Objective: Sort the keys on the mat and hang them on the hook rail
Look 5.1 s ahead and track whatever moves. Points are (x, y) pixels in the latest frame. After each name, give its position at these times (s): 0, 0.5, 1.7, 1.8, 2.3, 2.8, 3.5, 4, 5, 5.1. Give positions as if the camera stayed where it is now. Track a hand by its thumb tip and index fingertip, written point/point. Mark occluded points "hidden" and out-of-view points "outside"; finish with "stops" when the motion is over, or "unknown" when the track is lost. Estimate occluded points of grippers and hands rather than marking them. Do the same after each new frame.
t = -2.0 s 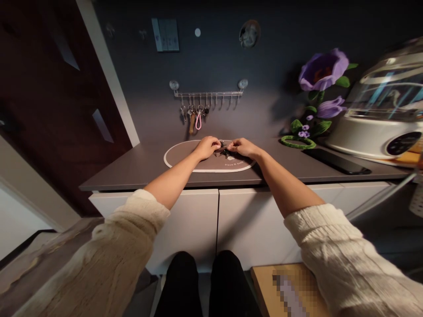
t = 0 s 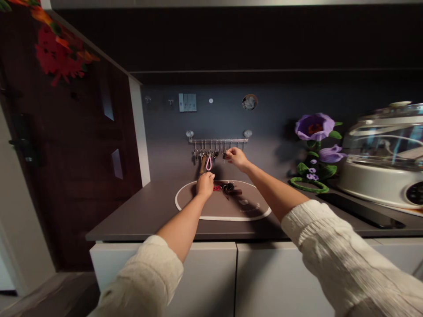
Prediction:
left hand: (213, 175)/(215, 180) (212, 175)/(214, 180) (209, 175)/(212, 177) (209, 175)/(211, 176) (210, 178)/(212, 178) (216, 186)/(220, 184) (216, 185)/(218, 185) (214, 179)/(217, 179) (213, 170)/(215, 167) (213, 170)/(215, 167)
right hand: (227, 152)/(227, 154) (223, 148)/(222, 149) (223, 152)/(221, 154) (224, 154)/(221, 154) (225, 161)/(224, 161) (228, 175)/(226, 177) (229, 179)/(227, 179) (228, 180)/(225, 180) (220, 181)/(217, 181) (219, 182)/(218, 182)

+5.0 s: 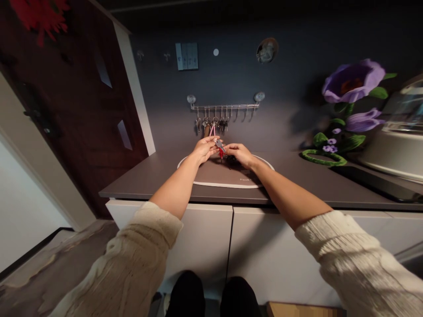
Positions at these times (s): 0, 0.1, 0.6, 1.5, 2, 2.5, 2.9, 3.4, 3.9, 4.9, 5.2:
keys with red strap: (221, 149) (221, 149) (223, 148) (240, 141) (238, 121) (234, 119) (234, 124) (232, 128) stops
left hand: (217, 140)/(219, 137) (217, 140)/(219, 137) (219, 143)/(221, 140) (225, 148)/(227, 147) (222, 149)/(226, 149) (222, 149)/(225, 150) (220, 150)/(224, 149) (219, 149)/(222, 148) (224, 154)/(226, 153) (226, 157)/(227, 158) (225, 153)/(226, 155)
right hand: (224, 151)/(221, 151) (223, 151)/(221, 152) (230, 143)/(230, 144) (239, 134)/(239, 130) (238, 119)/(239, 119) (236, 117)/(234, 117) (235, 124)/(235, 125) (232, 131)/(233, 127) (233, 146)/(233, 144) (236, 153)/(233, 153) (236, 152)/(233, 153)

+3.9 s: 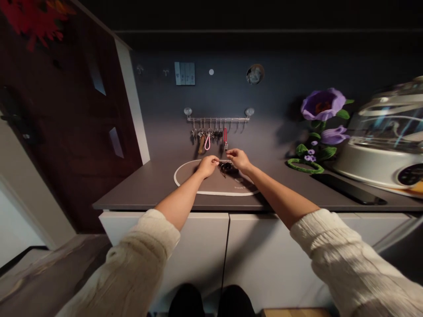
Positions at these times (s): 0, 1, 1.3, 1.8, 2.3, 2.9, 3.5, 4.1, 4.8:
key bunch with black fob and brown strap: (227, 167) (226, 168) (224, 167) (223, 163) (221, 160) (222, 159) (224, 157) (232, 161) (237, 155)
left hand: (218, 163)/(220, 162) (220, 166)/(221, 167) (219, 162)/(220, 163) (216, 155)/(219, 158) (216, 150)/(220, 152) (219, 148)/(221, 149) (218, 148)/(219, 150) (228, 154)/(227, 158) (222, 152)/(221, 155)
right hand: (227, 155)/(226, 153) (229, 162)/(226, 162) (229, 161)/(226, 161) (228, 160)/(225, 160) (224, 157)/(222, 154) (224, 155)/(221, 152) (227, 150)/(228, 153) (234, 147)/(230, 147) (238, 144)/(236, 144)

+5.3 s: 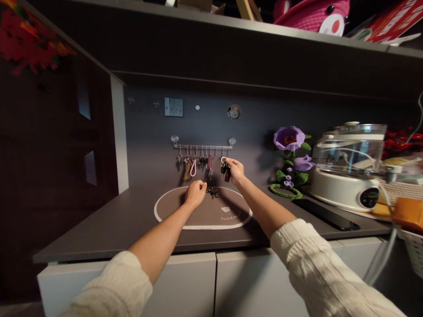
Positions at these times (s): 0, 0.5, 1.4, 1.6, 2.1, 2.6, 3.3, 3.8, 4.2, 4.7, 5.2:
key bunch with black fob and brown strap: (225, 170) (222, 168) (217, 164) stops
left hand: (205, 183)/(204, 190) (205, 182)/(204, 190) (204, 182)/(204, 189) (204, 182)/(203, 189) (204, 184)/(203, 190) (204, 188)/(204, 190) (204, 188)/(203, 191) (204, 188)/(204, 190) (204, 186)/(204, 188) (206, 180)/(207, 181) (207, 177)/(208, 180)

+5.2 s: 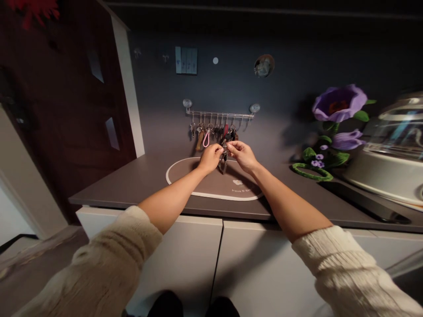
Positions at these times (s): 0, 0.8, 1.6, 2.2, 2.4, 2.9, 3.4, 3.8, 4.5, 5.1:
bunch of metal and dark keys: (223, 158) (225, 156) (245, 137) (243, 136) stops
left hand: (222, 149)/(223, 152) (220, 147)/(222, 150) (218, 153)/(220, 157) (217, 153)/(219, 157) (217, 153)/(218, 157) (216, 153)/(218, 157) (215, 152)/(217, 156) (212, 155)/(214, 157) (213, 161)/(215, 161) (215, 157)/(217, 158)
right hand: (228, 146)/(227, 146) (229, 148)/(228, 149) (247, 127)/(246, 130) (245, 128)/(245, 129) (244, 131)/(243, 131) (243, 132)/(243, 134) unknown

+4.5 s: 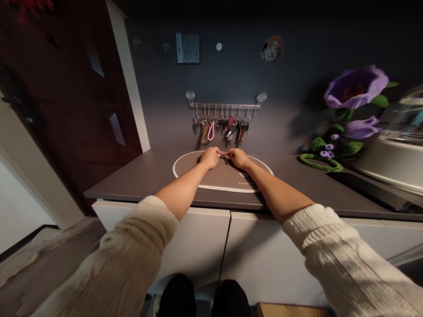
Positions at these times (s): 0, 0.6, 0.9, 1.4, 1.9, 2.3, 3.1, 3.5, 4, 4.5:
key with red tag: (224, 158) (225, 155) (225, 151) (224, 150) (229, 147) (235, 143) (264, 124) (261, 121) (259, 126) (256, 125)
left hand: (219, 154)/(221, 155) (220, 150)/(223, 151) (222, 146)/(223, 148) (221, 142)/(222, 145) (225, 142)/(225, 146) (223, 144)/(224, 148) (224, 149)/(224, 153) (224, 149)/(224, 153) (223, 148)/(224, 153) (225, 151)/(226, 152)
right hand: (226, 158)/(224, 157) (224, 149)/(225, 149) (225, 145)/(225, 146) (225, 144)/(227, 144) (229, 143)/(230, 144) (235, 140)/(235, 142) (259, 120)/(261, 121) (256, 119)/(258, 118) (254, 124)/(255, 124) unknown

